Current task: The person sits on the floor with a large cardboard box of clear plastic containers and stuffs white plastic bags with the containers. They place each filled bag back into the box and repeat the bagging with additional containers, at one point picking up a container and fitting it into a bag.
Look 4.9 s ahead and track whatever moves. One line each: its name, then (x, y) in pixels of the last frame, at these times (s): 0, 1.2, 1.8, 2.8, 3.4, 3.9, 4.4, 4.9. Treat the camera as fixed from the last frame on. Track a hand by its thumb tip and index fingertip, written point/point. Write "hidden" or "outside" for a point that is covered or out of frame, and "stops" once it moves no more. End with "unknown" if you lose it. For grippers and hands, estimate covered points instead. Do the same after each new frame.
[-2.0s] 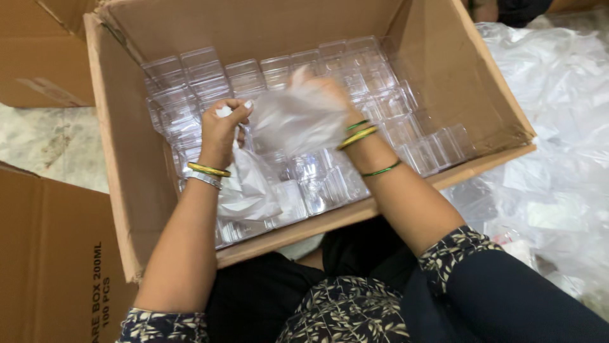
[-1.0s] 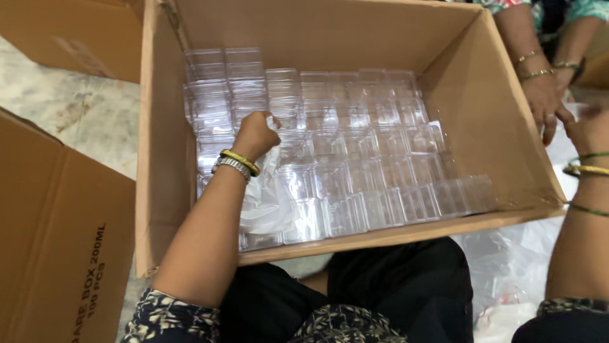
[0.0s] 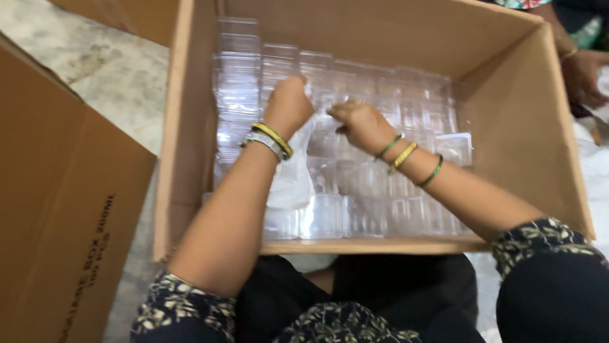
bunch of white plastic bags: (291, 176) (293, 169) (295, 187) (284, 179) (267, 181) (251, 192) (233, 170) (255, 187)
translucent white plastic bag: hidden (326, 136) (337, 150) (326, 125) (324, 143) (456, 119) outside hidden
left hand: (309, 100)/(307, 90) (309, 106)/(305, 100) (318, 99)/(317, 118) (300, 92)/(304, 98) (310, 90)/(305, 107) (305, 139)/(292, 129) (313, 143)/(313, 135) (337, 185)/(342, 183)
right hand: (337, 130)/(326, 111) (345, 100)/(344, 99) (359, 93)/(355, 102) (346, 90)/(329, 88) (350, 95)/(336, 92) unknown

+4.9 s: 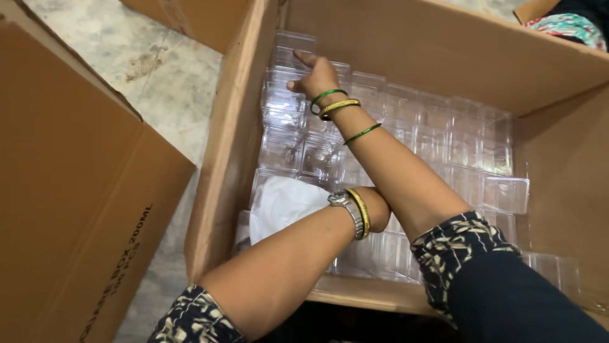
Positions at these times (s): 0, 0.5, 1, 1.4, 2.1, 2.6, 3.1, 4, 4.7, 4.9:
bunch of white plastic bags: (285, 205) (266, 190) (360, 212) (349, 204) (339, 221) (312, 218) (332, 208) (335, 197) (341, 202) (351, 196)
translucent white plastic bag: hidden hidden hidden hidden (402, 174) (368, 155) (357, 127) outside outside hidden
clear plastic container: (291, 57) (364, 123) hidden hidden hidden hidden hidden hidden hidden hidden
left hand: (372, 216)/(376, 214) (368, 187)/(366, 179) (385, 136)/(386, 132) (378, 146)/(369, 140) (376, 136)/(371, 146) (353, 145)/(345, 142) (355, 112)/(358, 102) (381, 135)/(376, 125) (370, 152)/(376, 137) (378, 143)/(376, 131)
right hand: (284, 86)/(291, 45) (375, 154)/(368, 124) (380, 148)/(384, 146) (403, 146)/(404, 142) (444, 128)/(441, 133) (389, 146)/(393, 130) (407, 129)/(410, 109) outside outside outside

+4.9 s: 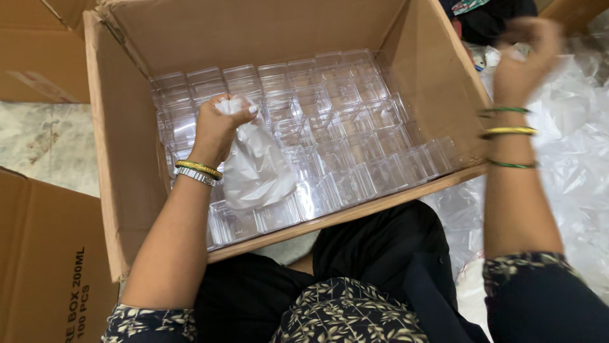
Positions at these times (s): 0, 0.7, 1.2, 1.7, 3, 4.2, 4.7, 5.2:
bunch of white plastic bags: (255, 164) (247, 165) (262, 191) (249, 219) (236, 194) (228, 210) (225, 213) (235, 214)
translucent white plastic bag: hidden hidden (267, 135) (274, 164) (367, 105) hidden hidden hidden
left hand: (253, 113)/(247, 105) (245, 112)/(237, 105) (239, 100)/(249, 110) (262, 155)/(260, 157) (243, 117)/(241, 122) (258, 144)/(251, 147) (255, 148)/(250, 152) (269, 154)/(259, 149)
right hand: (498, 54)/(507, 26) (270, 95)/(274, 92) (274, 74)/(279, 89) (295, 150)/(289, 151) (417, 45)/(407, 56) unknown

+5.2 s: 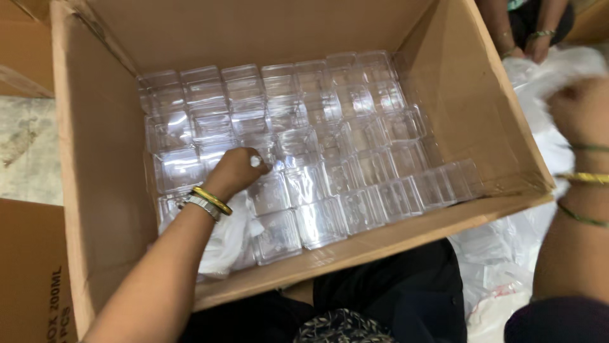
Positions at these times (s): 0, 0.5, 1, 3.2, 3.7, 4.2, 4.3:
bunch of white plastic bags: (228, 233) (203, 219) (186, 211) (138, 216) (131, 218) (136, 216) (142, 221)
left hand: (267, 168)/(258, 161) (289, 180)/(281, 176) (273, 160)/(264, 157) (196, 140)/(197, 138) (196, 143)/(197, 143) (206, 142)/(206, 140) (229, 154)/(229, 151)
right hand: (533, 100)/(539, 99) (257, 85)/(260, 66) (264, 88)/(256, 67) unknown

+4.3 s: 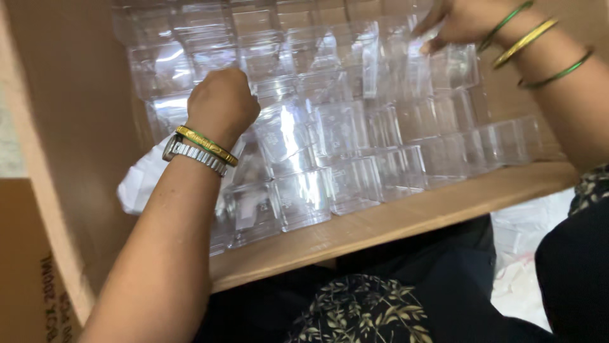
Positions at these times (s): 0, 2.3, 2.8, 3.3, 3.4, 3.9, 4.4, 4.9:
bunch of white plastic bags: (145, 181) (119, 166) (117, 177) (107, 166) (108, 167) (108, 181) (192, 168) (191, 172)
clear plastic container: hidden hidden hidden hidden (222, 115) (256, 152) stops
left hand: (241, 100)/(240, 95) (144, 37)/(150, 47) (143, 34)/(145, 45) (130, 38)/(134, 45) (136, 39)/(138, 47) (150, 55)/(149, 55) (158, 67)/(154, 63) (162, 68)/(158, 63)

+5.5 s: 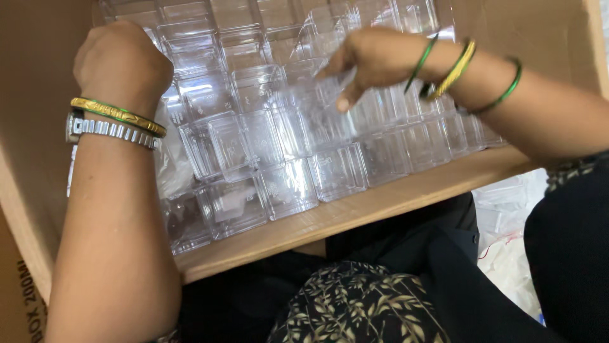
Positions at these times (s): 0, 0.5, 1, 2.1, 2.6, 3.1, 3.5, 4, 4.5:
bunch of white plastic bags: (171, 164) (171, 162) (165, 149) outside outside outside (344, 336) (341, 335) outside
clear plastic container: (319, 110) (325, 123) hidden hidden hidden hidden hidden hidden hidden
clear plastic container: hidden hidden hidden (409, 316) (408, 333) (400, 321) (397, 108) hidden hidden
clear plastic container: hidden hidden hidden hidden hidden hidden hidden (355, 94) (406, 277)
left hand: (142, 61)/(136, 56) (147, 64)/(138, 60) (130, 34)/(125, 22) (399, 325)/(367, 262) outside/(371, 280) (400, 335)/(372, 267) (350, 280)/(323, 239) (340, 277)/(325, 246) (382, 341)/(336, 249)
right hand: (342, 109)/(320, 72) (370, 118)/(350, 85) (372, 150)/(349, 78) outside/(441, 249) outside/(425, 279) outside/(417, 274) (393, 157)/(421, 45) (368, 132)/(346, 58) (430, 322)/(432, 200)

